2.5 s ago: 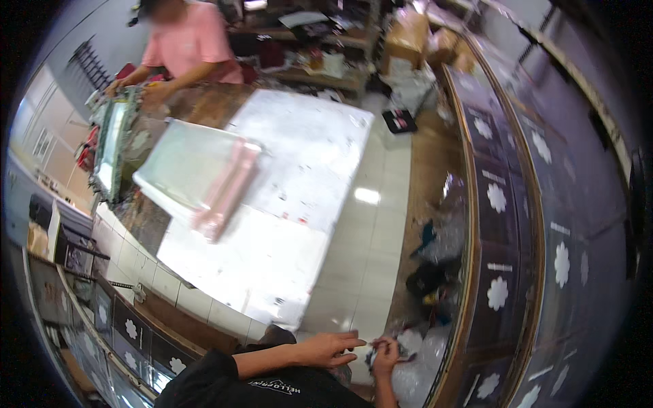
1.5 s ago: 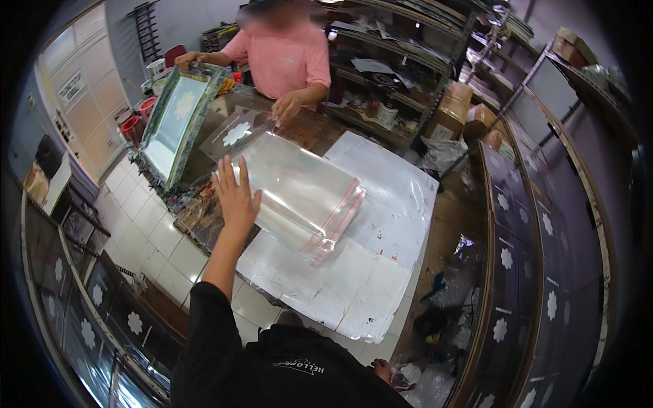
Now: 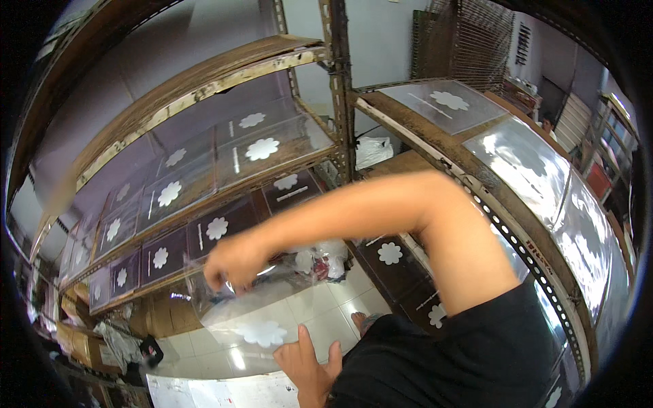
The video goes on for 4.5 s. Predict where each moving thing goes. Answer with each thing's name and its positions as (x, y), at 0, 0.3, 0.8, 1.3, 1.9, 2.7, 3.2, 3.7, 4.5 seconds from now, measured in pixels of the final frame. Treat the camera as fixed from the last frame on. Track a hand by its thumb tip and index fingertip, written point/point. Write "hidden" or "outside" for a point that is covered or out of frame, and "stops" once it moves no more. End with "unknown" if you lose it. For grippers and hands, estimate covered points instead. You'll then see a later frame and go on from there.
clear plastic sheet with white flower print: (257, 324) (302, 175) (440, 112) (452, 118) (454, 117) (444, 100) stops
left hand: (334, 344)/(300, 327) (307, 331)/(288, 318) (331, 321)/(323, 315) (336, 315)/(329, 311) (338, 312)/(332, 308) (340, 327)/(332, 320) outside outside unknown
right hand: (233, 285)/(222, 288) (339, 69)/(331, 67) (469, 79)/(463, 78) (476, 90)/(474, 90) (477, 90)/(474, 89) (359, 55)/(354, 53) (249, 370)/(232, 368) (366, 339)/(370, 338) (362, 350)/(361, 350)

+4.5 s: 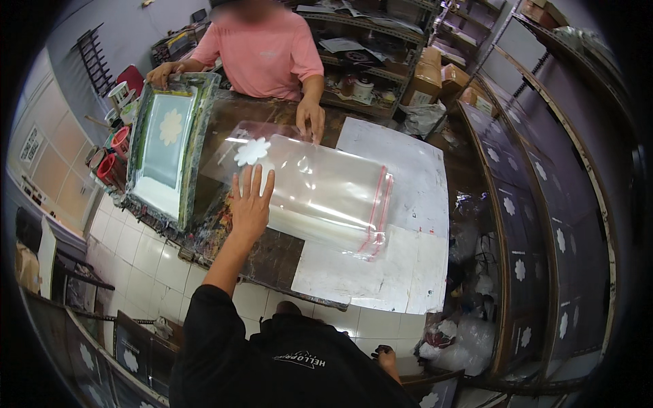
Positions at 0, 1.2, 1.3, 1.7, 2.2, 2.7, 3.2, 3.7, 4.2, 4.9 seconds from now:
clear plastic sheet with white flower print: (252, 153) (367, 315) (378, 320) (495, 370) hidden hidden hidden hidden hidden hidden
left hand: (265, 198)/(270, 174) (384, 342)/(404, 334) (391, 353)/(412, 343) (412, 392)/(444, 377) (403, 355)/(416, 351) (381, 368)/(390, 366) (383, 364)/(391, 362) (380, 364)/(387, 361) (376, 363)/(384, 361) (344, 354)/(354, 349)
right hand: (379, 348)/(378, 346) (412, 323)/(416, 314) (426, 324)/(430, 314) (549, 369)/(555, 354) unknown

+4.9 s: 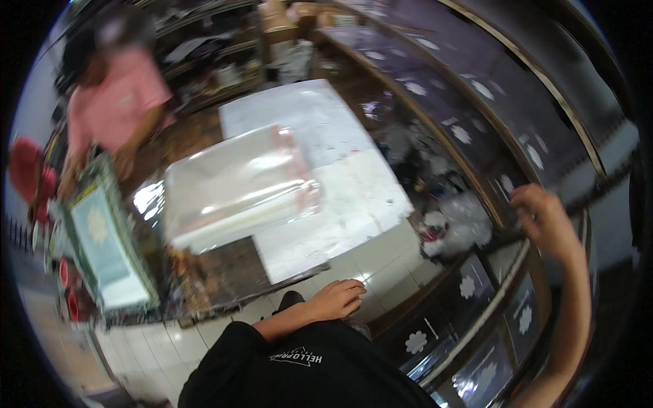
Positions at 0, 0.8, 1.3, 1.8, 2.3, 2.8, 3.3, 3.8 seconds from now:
clear plastic sheet with white flower print: hidden hidden (130, 224) (191, 232) (289, 286) outside (532, 407) outside
left hand: (359, 301)/(363, 292) (260, 299)/(257, 283) (214, 267)/(195, 245) (249, 267)/(250, 248) (329, 322)/(338, 295) (342, 344)/(354, 325) (348, 321)/(355, 315) (346, 326)/(352, 321)
right hand: (525, 214)/(518, 205) (355, 324)/(354, 325) (355, 316)/(354, 317) (342, 302)/(340, 296) (343, 260)/(334, 250) (592, 337)/(594, 318) unknown

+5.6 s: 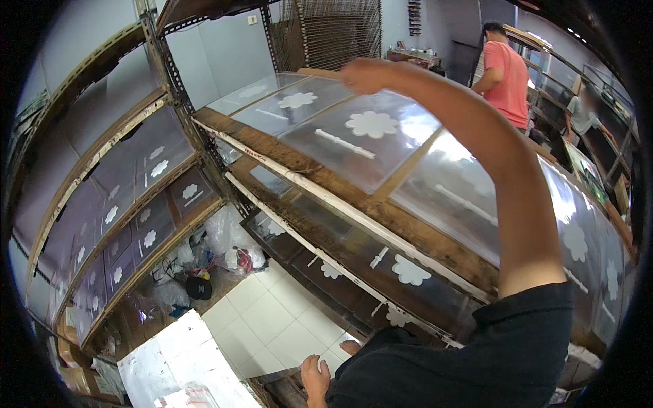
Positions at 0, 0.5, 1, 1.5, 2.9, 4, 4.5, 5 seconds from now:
clear plastic sheet with white flower print: hidden hidden hidden hidden outside (478, 182) (472, 170) (456, 169)
left hand: (324, 362)/(319, 357) (331, 402)/(323, 398) outside outside outside (364, 382)/(353, 375) stops
right hand: (349, 88)/(354, 87) (181, 368)/(176, 366) (320, 349)/(325, 350) (381, 342)/(384, 340) (246, 387)/(230, 381) (502, 129)/(493, 128) (495, 122)/(491, 123) (481, 116)/(483, 113)

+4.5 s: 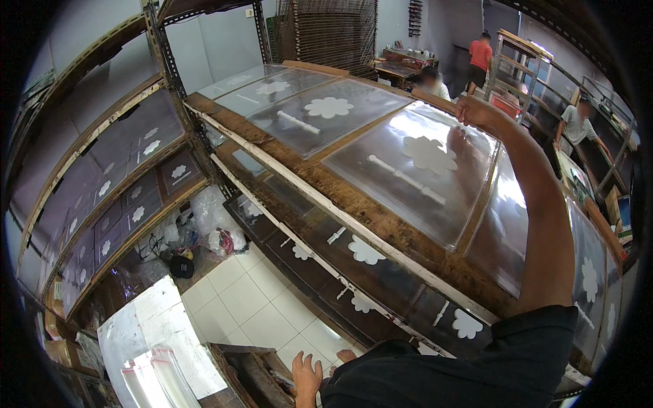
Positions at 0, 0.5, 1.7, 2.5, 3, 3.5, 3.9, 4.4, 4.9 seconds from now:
clear plastic sheet with white flower print: (428, 157) (414, 154) stops
clear plastic sheet with white flower print: hidden hidden hidden hidden hidden hidden outside outside (273, 399)
left hand: (319, 364)/(310, 356) (321, 364)/(311, 356) outside outside outside outside outside (257, 399)/(237, 392) (327, 388)/(288, 378)
right hand: (462, 116)/(458, 117) (447, 110)/(450, 108) (256, 357)/(254, 359) (358, 357)/(359, 357) (350, 351)/(348, 351) (322, 330)/(320, 329) (328, 334)/(326, 333) (230, 377)/(225, 373) (248, 359)/(229, 346)

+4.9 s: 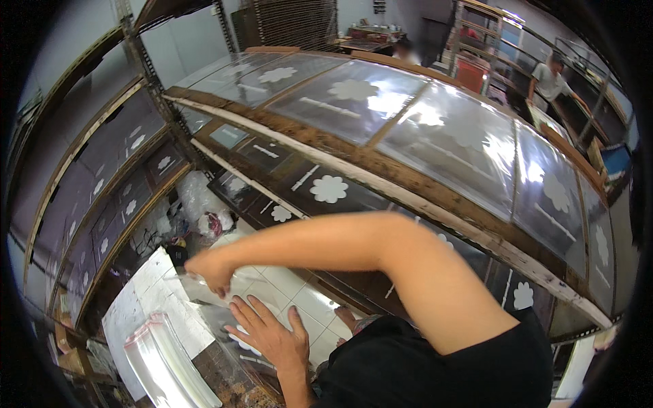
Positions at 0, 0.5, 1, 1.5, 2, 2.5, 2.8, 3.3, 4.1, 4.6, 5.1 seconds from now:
clear plastic sheet with white flower print: (243, 326) (442, 155) (463, 139) (458, 138) (455, 136) (455, 136) hidden hidden hidden hidden hidden
left hand: (291, 311)/(252, 298) (292, 324)/(273, 314) (343, 348)/(338, 349) (337, 361)/(333, 362) (341, 357)/(337, 359) (329, 343)/(325, 342) (310, 335)/(303, 331) (273, 370)/(262, 369) (263, 376)/(243, 384) (255, 382)/(240, 389) (206, 405)/(187, 407)
right hand: (220, 289)/(205, 281) (437, 56)/(427, 52) (475, 97)/(472, 95) (469, 95)/(465, 94) (465, 86)/(459, 78) (346, 89)/(326, 72) (190, 300)/(175, 294) (245, 290)/(249, 292) (298, 278)/(298, 278) (322, 290)/(322, 287) (317, 283)/(318, 283)

